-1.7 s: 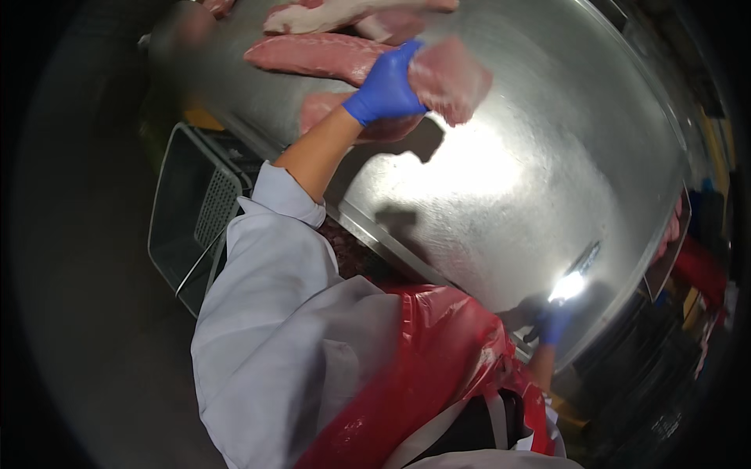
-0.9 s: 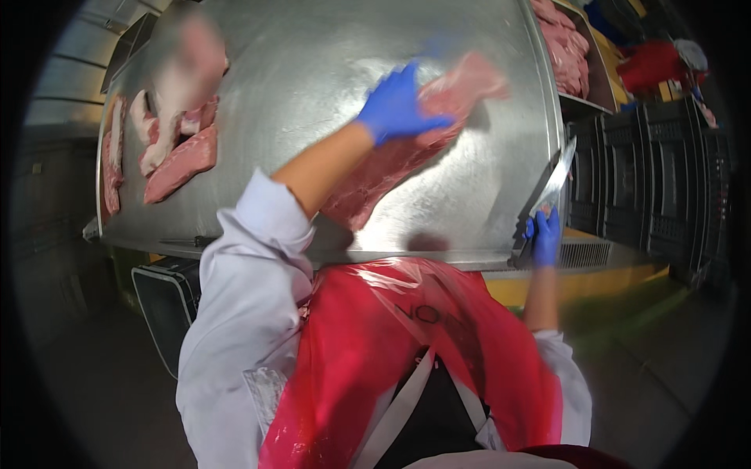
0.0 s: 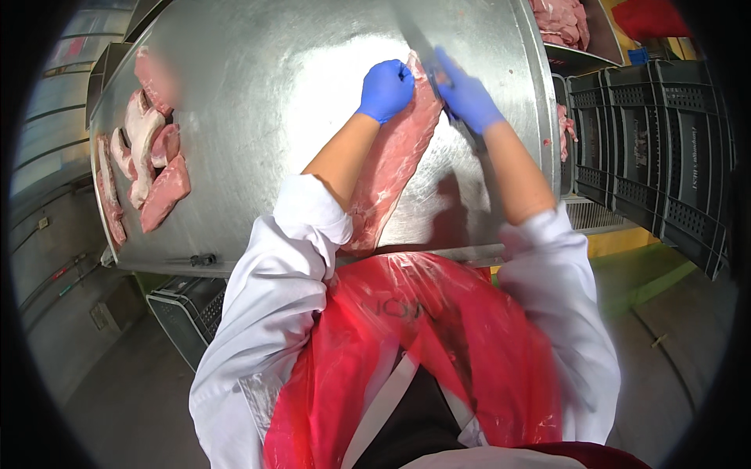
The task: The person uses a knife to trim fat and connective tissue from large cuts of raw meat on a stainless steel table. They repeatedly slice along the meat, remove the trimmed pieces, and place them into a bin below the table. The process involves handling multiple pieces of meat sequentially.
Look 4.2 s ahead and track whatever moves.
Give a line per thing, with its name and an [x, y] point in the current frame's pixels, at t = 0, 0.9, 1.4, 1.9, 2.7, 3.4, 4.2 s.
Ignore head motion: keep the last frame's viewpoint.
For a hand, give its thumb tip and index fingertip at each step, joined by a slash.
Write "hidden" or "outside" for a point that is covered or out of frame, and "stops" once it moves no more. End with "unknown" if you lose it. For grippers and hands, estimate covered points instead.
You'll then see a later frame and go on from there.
long pork loin with fat cap: [397, 152] [387, 151] [386, 156] [375, 167] stops
large black-handled knife: [432, 68] [430, 83] [415, 124] [405, 181] [410, 211] [495, 178] [425, 238]
tapered pink meat strip: hidden hidden [395, 83] [363, 97] [230, 306] [230, 292] hidden
left hand: [410, 75]/[404, 77] [395, 77]/[388, 84] [392, 66]/[392, 71] [360, 52]/[364, 57] [176, 330]/[177, 305] [205, 340]/[204, 334] [255, 244]/[243, 238]
right hand: [442, 88]/[442, 52] [434, 94]/[440, 61] [417, 132]/[415, 103] [407, 186]/[407, 148] [424, 229]/[414, 189] [502, 203]/[503, 162] [439, 263]/[431, 218]

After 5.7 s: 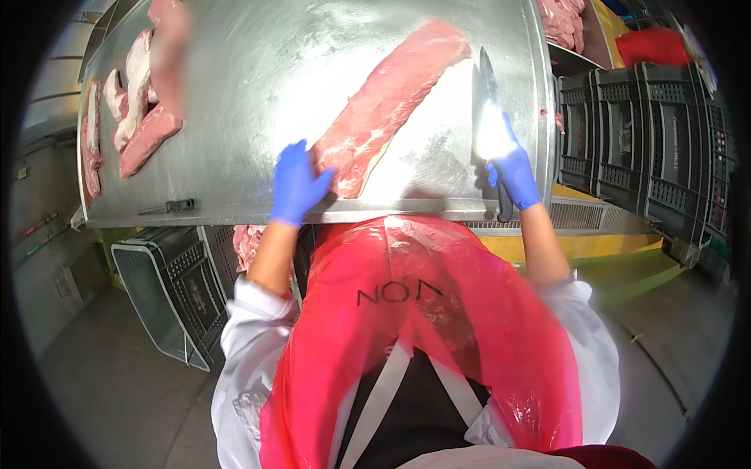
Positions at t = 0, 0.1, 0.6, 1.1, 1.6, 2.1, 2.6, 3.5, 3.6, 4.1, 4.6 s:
long pork loin with fat cap: [385, 106] [393, 90] [398, 82] [376, 73] [389, 78] [356, 101] [361, 89] [367, 89] [371, 91] [372, 98] [370, 120]
large black-handled knife: [493, 135] [504, 130] [547, 183] [537, 143] [516, 130] [486, 100] [449, 65] [402, 36] [406, 23] [403, 64] [396, 96]
left hand: [330, 170]/[307, 140] [401, 120]/[387, 92] [429, 51]/[410, 26] outside [384, 175]/[392, 150] [358, 17]/[331, 5] [371, 29]/[353, 2] [375, 22]/outside [378, 22]/outside [376, 20]/outside [372, 70]/[369, 42]
right hand: [493, 150]/[505, 116] [503, 146]/[517, 114] [543, 199]/[556, 176] [535, 162]/[545, 134] [515, 143]/[521, 119] [484, 109]/[483, 102] [448, 74]/[450, 59] [397, 41]/[410, 16] [398, 29]/[409, 8] [404, 69]/[410, 43] [399, 99]/[403, 70]

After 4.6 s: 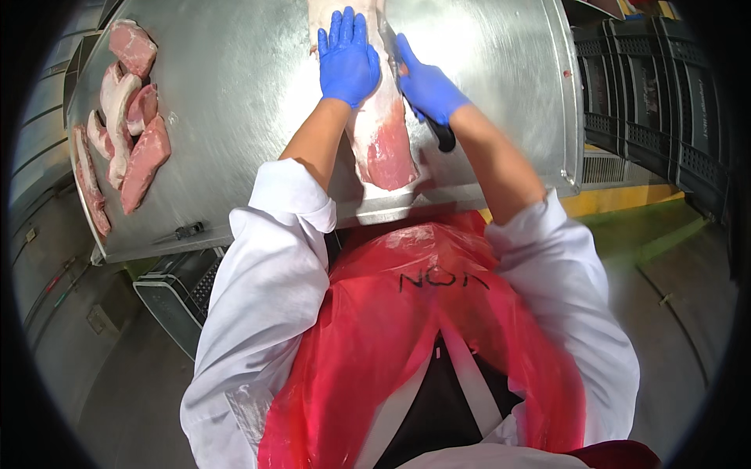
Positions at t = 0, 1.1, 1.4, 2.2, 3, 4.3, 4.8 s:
long pork loin with fat cap: [375, 103] [386, 83] [400, 73] [411, 65] [403, 81] [320, 242] [320, 242]
large black-handled knife: [401, 73] [561, 143] [546, 88] outside [451, 45] [402, 186] [320, 170]
long pink meat strip: hidden hidden hidden outside outside [230, 178] [150, 283]
left hand: [368, 46]/[358, 15] [359, 53]/[356, 44] [422, 20]/[397, 18] [431, 10]/[418, 3] [430, 1]/outside [90, 84]/[82, 41] unknown
right hand: [405, 76]/[404, 41] [560, 165]/[570, 125] [549, 111]/[557, 71] [465, 10]/outside [472, 58]/[443, 25] [403, 185]/[370, 149] [324, 174]/[299, 146]

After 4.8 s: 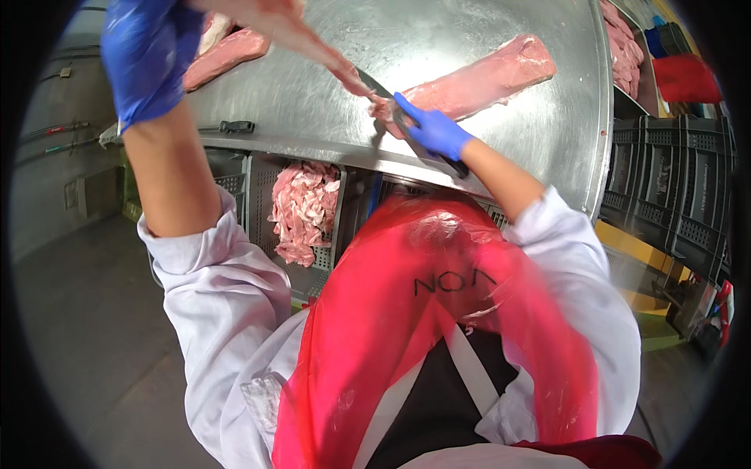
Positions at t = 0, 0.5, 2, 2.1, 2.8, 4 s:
large black-handled knife: [405, 117] [445, 133] [467, 89] [473, 92] [495, 104] [528, 160]
long pink meat strip: [299, 38] [186, 239] hidden hidden hidden hidden
thin white sinew strip: hidden hidden [454, 94] [455, 95] [469, 83] [475, 124]
left hand: outside [133, 240]/[129, 227] [443, 89]/[445, 91] [444, 90]/[445, 92] [459, 66]/[455, 63] [423, 103]/[419, 98]
right hand: [407, 121]/[398, 91] [468, 150]/[452, 110] [499, 101]/[472, 78] [506, 105]/[479, 83] [526, 116]/[496, 92] [544, 180]/[529, 148]

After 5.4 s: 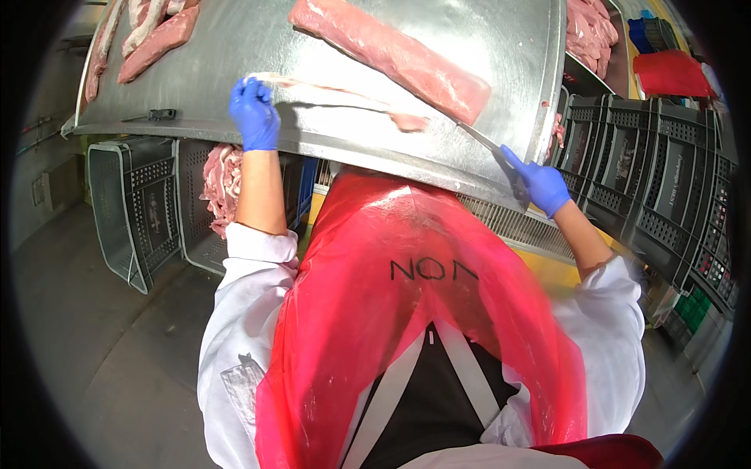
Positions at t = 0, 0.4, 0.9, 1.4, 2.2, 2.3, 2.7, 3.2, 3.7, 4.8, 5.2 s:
long pork loin with fat cap: [393, 56] [393, 56] [393, 56] [393, 56] [393, 56] [393, 56] [393, 56] [408, 48] [361, 29] [359, 48] [361, 47]
large black-handled knife: [499, 155] [438, 133] [349, 67] [365, 114] [498, 158] [508, 154] [502, 127] [526, 176] [541, 171] [464, 78] [457, 70]
thin white sinew strip: [338, 94] [279, 99] [291, 117] [241, 57] hidden hidden hidden hidden hidden hidden hidden
small pink meat scrap: [408, 121] [330, 100] [325, 74] [340, 84] hidden hidden hidden hidden hidden hidden hidden
left hand: [252, 77]/[252, 76] [303, 107]/[299, 94] [319, 119]/[313, 124] [253, 63]/[253, 65] [372, 105]/[377, 90] [322, 105]/[323, 96] [225, 137]/[218, 122] [466, 62]/[466, 39] [301, 1]/outside [430, 52]/[430, 48] [431, 32]/[429, 26]
right hand: [527, 177]/[504, 146] [453, 148]/[442, 111] [372, 90]/[346, 60] [394, 132]/[367, 102] [492, 180]/[513, 152] [497, 178]/[519, 151] [488, 149]/[514, 124] [508, 192]/[539, 176] [526, 186]/[552, 172] [468, 106]/[476, 75] [462, 96]/[467, 62]

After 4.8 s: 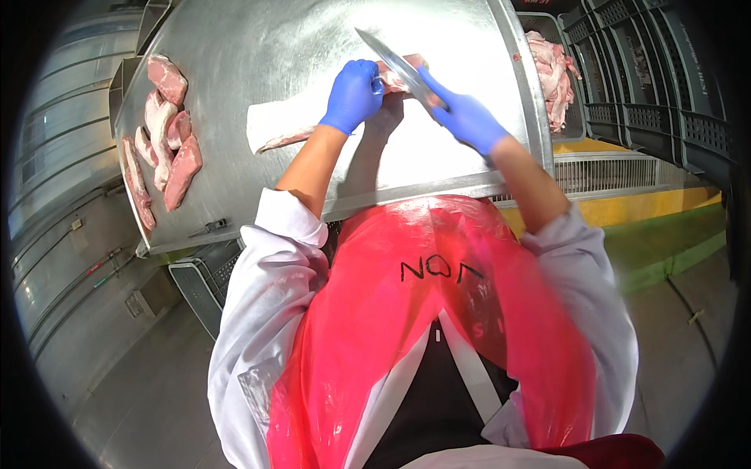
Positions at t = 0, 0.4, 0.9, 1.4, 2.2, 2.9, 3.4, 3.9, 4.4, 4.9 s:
long pork loin with fat cap: [329, 108] [332, 104] [333, 103] [333, 96] [339, 93] [339, 93] [339, 93] [339, 93] [339, 93] [344, 97]
large black-handled knife: [420, 88] [410, 84] [412, 102] [375, 91] [333, 120] [304, 164] [270, 135] [272, 190] [405, 90] [397, 77]
fatty meat trimming strip: hidden hidden [362, 54] [346, 57] [293, 89] hidden hidden [184, 159] hidden hidden
left hand: [378, 82]/[376, 78] [367, 64]/[363, 58] [353, 53]/[349, 50] [341, 33]/[339, 38] [280, 21]/[279, 27] unknown
right hand: [439, 112]/[431, 76] [427, 108]/[415, 69] [430, 117]/[407, 84] [373, 93]/[355, 60] [341, 136]/[329, 104] [308, 174]/[301, 142] [271, 148]/[269, 118] [283, 200]/[261, 167] [403, 100]/[404, 59] [400, 91]/[400, 56]

